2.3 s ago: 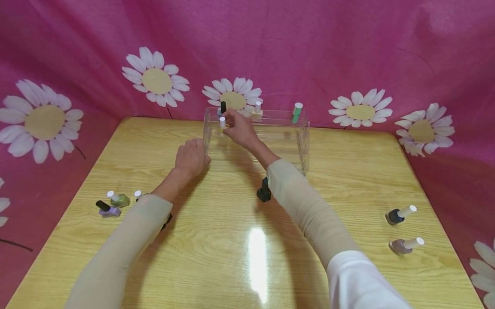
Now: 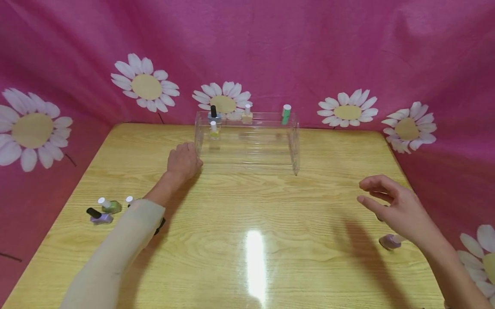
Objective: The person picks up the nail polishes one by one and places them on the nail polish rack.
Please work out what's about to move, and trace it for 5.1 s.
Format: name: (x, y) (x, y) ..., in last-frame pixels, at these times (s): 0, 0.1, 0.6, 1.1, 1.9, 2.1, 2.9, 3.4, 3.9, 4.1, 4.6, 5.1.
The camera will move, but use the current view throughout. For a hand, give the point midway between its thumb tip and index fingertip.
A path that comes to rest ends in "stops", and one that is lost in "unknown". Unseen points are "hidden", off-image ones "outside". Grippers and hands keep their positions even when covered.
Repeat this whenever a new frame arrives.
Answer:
mauve nail polish with white cap: (391, 241) (391, 241) (391, 241) (391, 241) (394, 241) (393, 235) (344, 185) (304, 162) (273, 135) (262, 128) (254, 124) (247, 127)
right hand: (357, 191) (368, 198) (388, 221) (389, 230) (387, 236) (385, 232) (342, 184) (304, 162) (276, 135) (266, 128) (257, 124) (251, 128)

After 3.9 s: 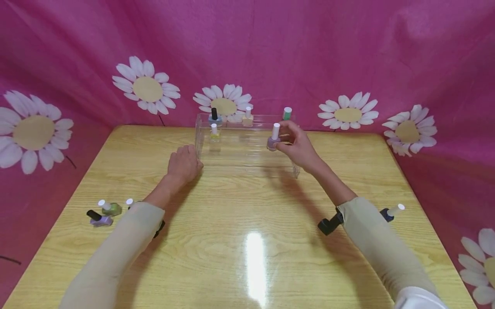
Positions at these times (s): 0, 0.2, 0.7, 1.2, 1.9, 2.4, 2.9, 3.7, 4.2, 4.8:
mauve nail polish with white cap: (274, 137) (263, 130) (254, 126) (248, 129) stops
right hand: (277, 137) (267, 130) (257, 126) (252, 130) (252, 131) (273, 125) (320, 132) (390, 192) (379, 203) (379, 206)

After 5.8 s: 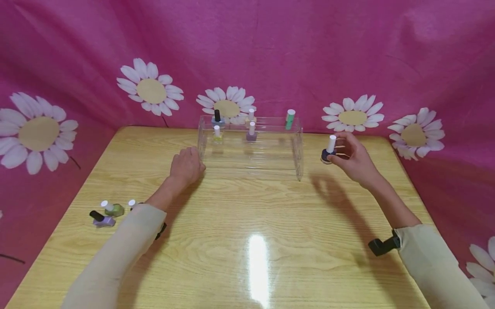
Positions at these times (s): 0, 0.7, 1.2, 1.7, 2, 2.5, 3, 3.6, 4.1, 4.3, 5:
navy nail polish with white cap: (329, 150) (297, 129) (290, 131) stops
left hand: (203, 161) (203, 161) (203, 161) (202, 161) (202, 161) (203, 161) (202, 161) (202, 161) (202, 160) (201, 159) (186, 165)
right hand: (329, 148) (300, 128) (293, 129) (291, 132) (292, 132) (293, 131) (304, 143) (302, 166) stops

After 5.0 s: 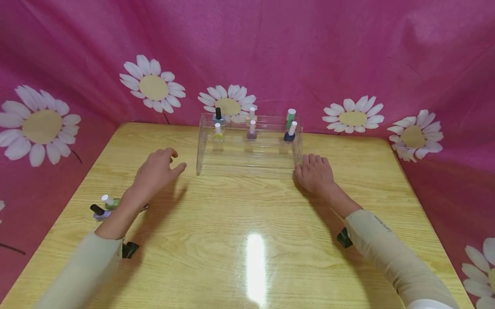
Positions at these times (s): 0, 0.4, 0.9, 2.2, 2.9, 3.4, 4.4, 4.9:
black nail polish with white cap: (135, 200) (135, 200) (135, 200) (157, 186) (193, 157) (211, 144) (217, 149) (218, 149)
left hand: (187, 162) (161, 176) (154, 193) (170, 188) (200, 158) (218, 145) (223, 150) (218, 147)

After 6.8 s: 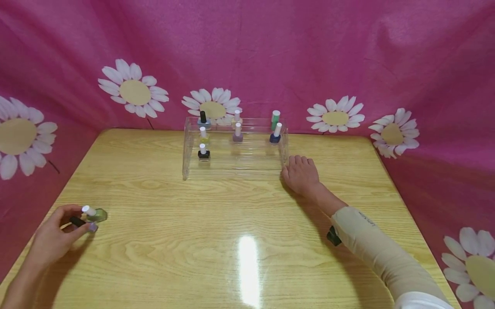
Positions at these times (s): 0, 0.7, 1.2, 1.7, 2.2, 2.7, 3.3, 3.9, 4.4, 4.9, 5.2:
lavender nail polish with black cap: (84, 225) (85, 225) (83, 221) (115, 193) (173, 164) (217, 154) (235, 151) stops
left hand: (98, 215) (95, 222) (94, 219) (124, 192) (180, 163) (223, 152) (240, 150) (242, 151) (233, 149) (188, 156) (155, 169)

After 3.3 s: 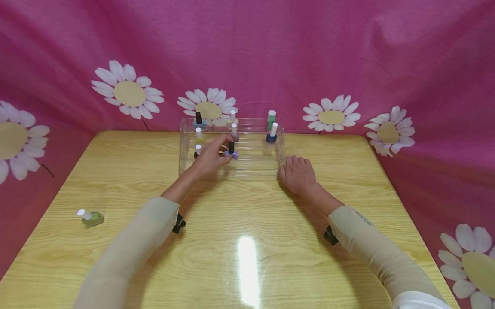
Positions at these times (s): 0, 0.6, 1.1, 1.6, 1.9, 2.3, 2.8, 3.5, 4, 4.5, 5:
olive green nail polish with white cap: (90, 218) (90, 218) (90, 218) (90, 218) (90, 218) (90, 218) (90, 217) (103, 208) (140, 183) (188, 165) (231, 156)
left hand: (236, 151) (239, 151) (229, 149) (184, 157) (151, 170) (111, 193) (110, 208) (113, 203) (150, 181) (196, 165) (237, 157)

